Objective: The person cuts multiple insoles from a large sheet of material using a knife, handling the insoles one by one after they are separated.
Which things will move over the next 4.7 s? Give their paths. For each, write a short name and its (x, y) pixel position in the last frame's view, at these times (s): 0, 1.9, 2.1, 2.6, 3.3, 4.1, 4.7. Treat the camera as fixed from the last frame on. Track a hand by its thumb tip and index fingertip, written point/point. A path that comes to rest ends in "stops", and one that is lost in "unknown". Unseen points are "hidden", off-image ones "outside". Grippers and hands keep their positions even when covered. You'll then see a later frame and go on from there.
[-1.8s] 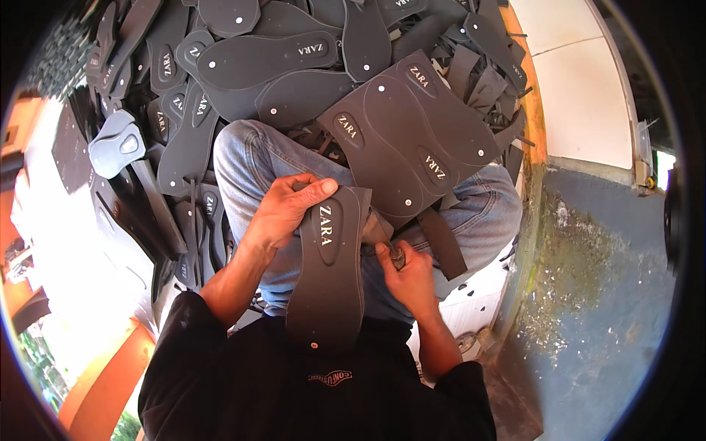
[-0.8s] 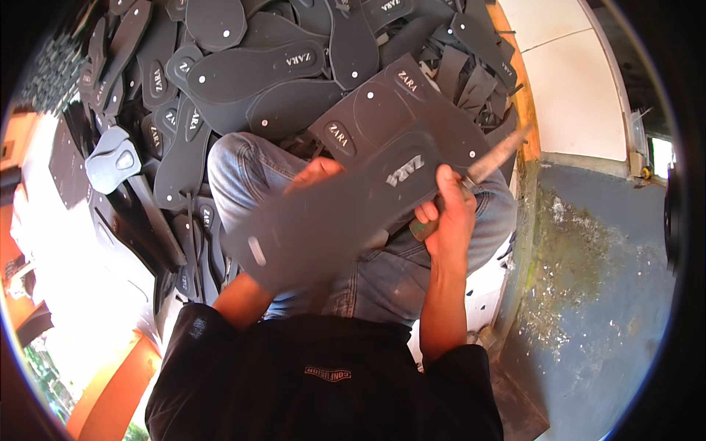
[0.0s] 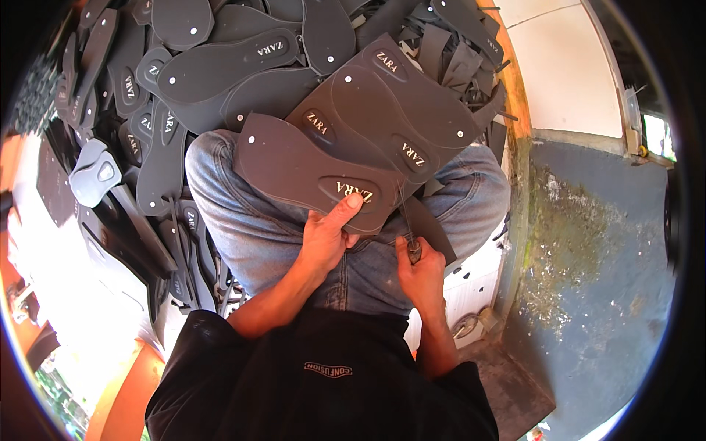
knife: (408, 228) (437, 141) (446, 160) (405, 227) (380, 202) (406, 201) (436, 225)
black ZARA insole: (314, 176) (339, 249) (307, 140) (320, 167) (306, 194) hidden hidden
left hand: (354, 193)/(360, 198) (315, 168)/(335, 182) (357, 184)/(362, 186) (357, 190)/(365, 200) (346, 232)/(346, 223) (264, 98)/(270, 92) (381, 185)/(377, 174)
right hand: (401, 239)/(411, 257) (399, 172)/(394, 182) (393, 176)/(389, 188) (396, 237)/(408, 256) (369, 209)/(377, 212) (388, 204)/(392, 214) (430, 252)/(450, 235)

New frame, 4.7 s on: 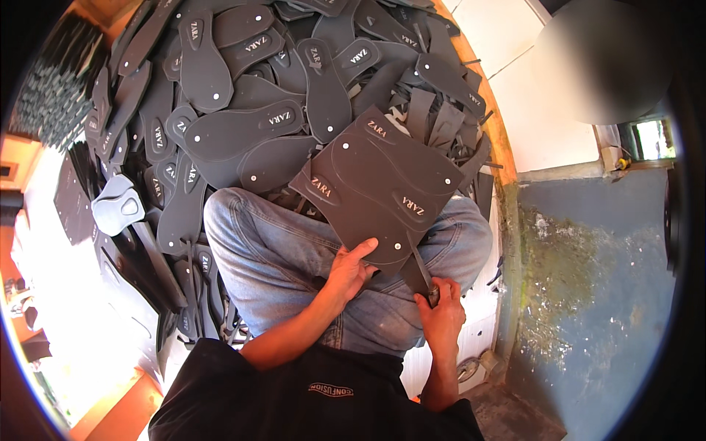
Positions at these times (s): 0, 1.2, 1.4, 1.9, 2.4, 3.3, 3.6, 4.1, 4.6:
knife: (424, 273) (414, 306) (420, 307) (401, 298) (388, 304) (379, 295) (375, 292) (371, 286) hidden
black sheet of printed insoles: (378, 185) (361, 226) (363, 233) (341, 206) (347, 218) (345, 214) (343, 216) (340, 215) (337, 217)
left hand: (373, 239)/(370, 231) (327, 268)/(329, 258) (325, 276)/(327, 265) (312, 243)/(315, 234) (320, 254)/(323, 248) (320, 262)/(320, 252) stops
right hand: (419, 298)/(437, 281) (393, 325)/(395, 323) (394, 324)/(397, 321) (381, 320)/(386, 317) (386, 329)/(383, 323) (377, 309)/(379, 310) (374, 302)/(373, 303) (365, 289)/(365, 285) (351, 274)/(350, 257)

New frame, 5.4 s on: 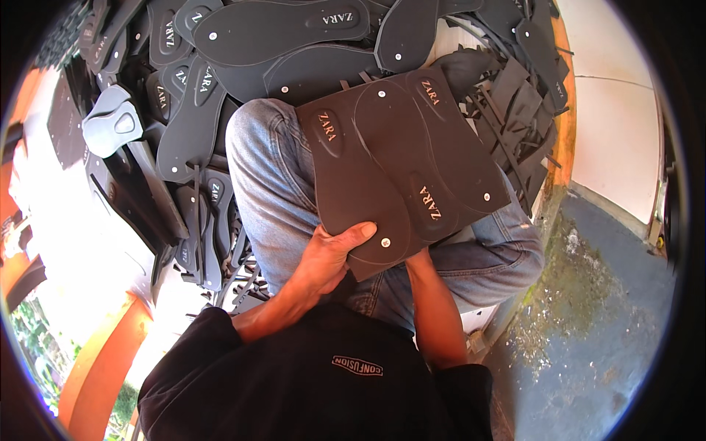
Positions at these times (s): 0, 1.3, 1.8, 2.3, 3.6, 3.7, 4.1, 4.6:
knife: hidden (353, 80) (471, 177) (421, 251) (520, 170) (538, 199) (459, 250) (441, 262)
black sheet of printed insoles: (399, 169) (463, 144) stops
black ZARA insole: hidden (346, 212) (327, 205) (336, 246) (397, 253) (402, 177) (397, 185) (384, 189)
left hand: (369, 223)/(372, 212) (354, 261)/(361, 238) (175, 173)/(230, 141) (326, 152)/(328, 152) (379, 192)/(391, 206) (394, 204)/(396, 195) (417, 219)/(419, 224) (410, 227)/(410, 230)
right hand: (370, 195)/(379, 170) (342, 107)/(349, 96) (413, 209)/(416, 199) (399, 264)/(403, 271) (475, 184)/(465, 191) (499, 190)/(491, 202) (444, 253)/(447, 273) (429, 268)/(432, 285)

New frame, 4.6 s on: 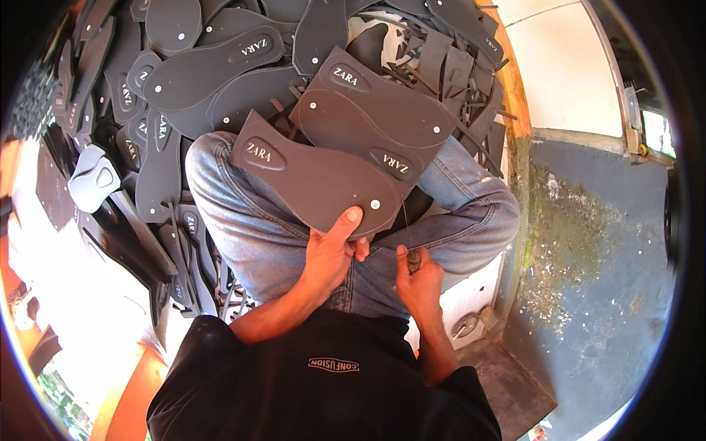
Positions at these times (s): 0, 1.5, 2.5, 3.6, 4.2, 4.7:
knife: (410, 240) (363, 213) (428, 222) (422, 194) (445, 184) (467, 205)
black sheet of printed insoles: (373, 116) (373, 116) (373, 116) (373, 116) (373, 116) (356, 134)
black ZARA insole: (322, 180) (310, 281) (322, 171) (222, 17) outside outside
left hand: (354, 207)/(360, 212) (318, 213)/(327, 211) (365, 193)/(374, 212) (318, 108)/(303, 114) (360, 164)/(353, 166) (318, 167)/(331, 157)
right hand: (400, 249)/(409, 266) (351, 220)/(364, 219) (407, 229)/(415, 249) (402, 212)/(406, 227) (419, 196)/(415, 213) (435, 205)/(428, 217)

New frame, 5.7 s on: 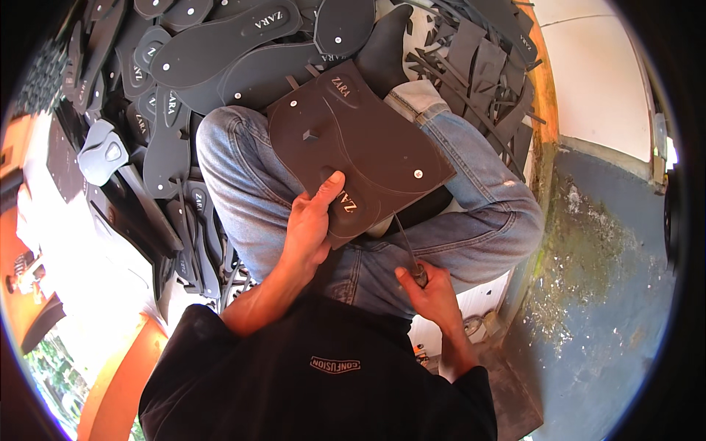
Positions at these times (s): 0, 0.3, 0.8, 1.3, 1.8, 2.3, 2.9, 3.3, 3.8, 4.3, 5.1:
knife: (409, 251) (410, 245) (402, 232) (397, 222) (393, 218) hidden hidden hidden hidden (317, 85) (384, 175)
black sheet of printed insoles: (355, 152) (353, 145) (345, 141) (342, 141) (340, 142) (336, 140) (337, 134) (335, 133) (328, 137) (360, 130) (360, 130)
black ZARA insole: hidden hidden hidden hidden hidden hidden hidden hidden hidden (306, 161) (301, 253)
left hand: (336, 174)/(349, 177) (334, 173)/(346, 176) (333, 173)/(340, 179) (334, 176)/(341, 185) (337, 176)/(343, 183) (342, 174)/(346, 190) (352, 161)/(358, 187) (347, 161)/(355, 187) (338, 164)/(345, 189) (318, 182)/(331, 201) (285, 169)/(298, 177)
right hand: (401, 271)/(410, 280) (402, 266)/(412, 277) (402, 246)/(409, 257) (396, 229)/(404, 238) (387, 220)/(392, 218) (360, 208)/(362, 188) (344, 183)/(350, 170) (344, 172)/(351, 164) (342, 146)/(351, 144) (337, 134)/(347, 137) (343, 210)/(355, 223)

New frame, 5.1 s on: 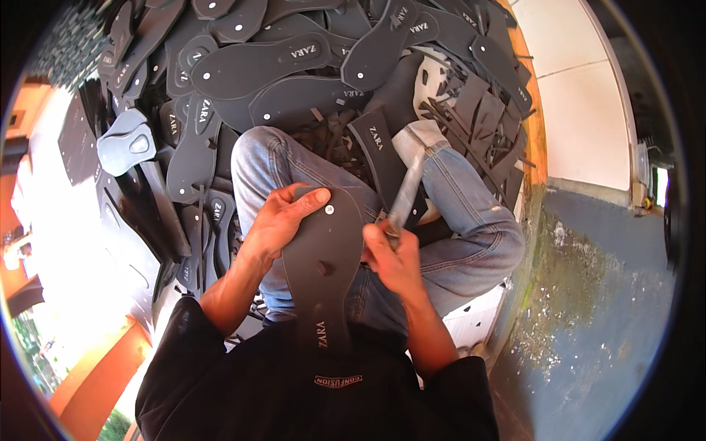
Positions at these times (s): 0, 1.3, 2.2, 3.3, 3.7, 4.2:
knife: (402, 204) (481, 209) (427, 199) (385, 221) (482, 186) (441, 245)
black ZARA insole: (323, 265) (363, 177) (346, 213) (335, 285) (349, 228) (352, 189)
left hand: (321, 188)/(327, 198) (406, 207)/(410, 205) (374, 254)/(376, 245) (354, 222)/(358, 226) (360, 196)/(370, 200) (390, 215)/(393, 223)
right hand: (366, 230)/(371, 244) (436, 214)/(431, 224) (405, 213)/(406, 225) (370, 227)/(381, 233) (433, 198)/(429, 209) (416, 251)/(415, 270)

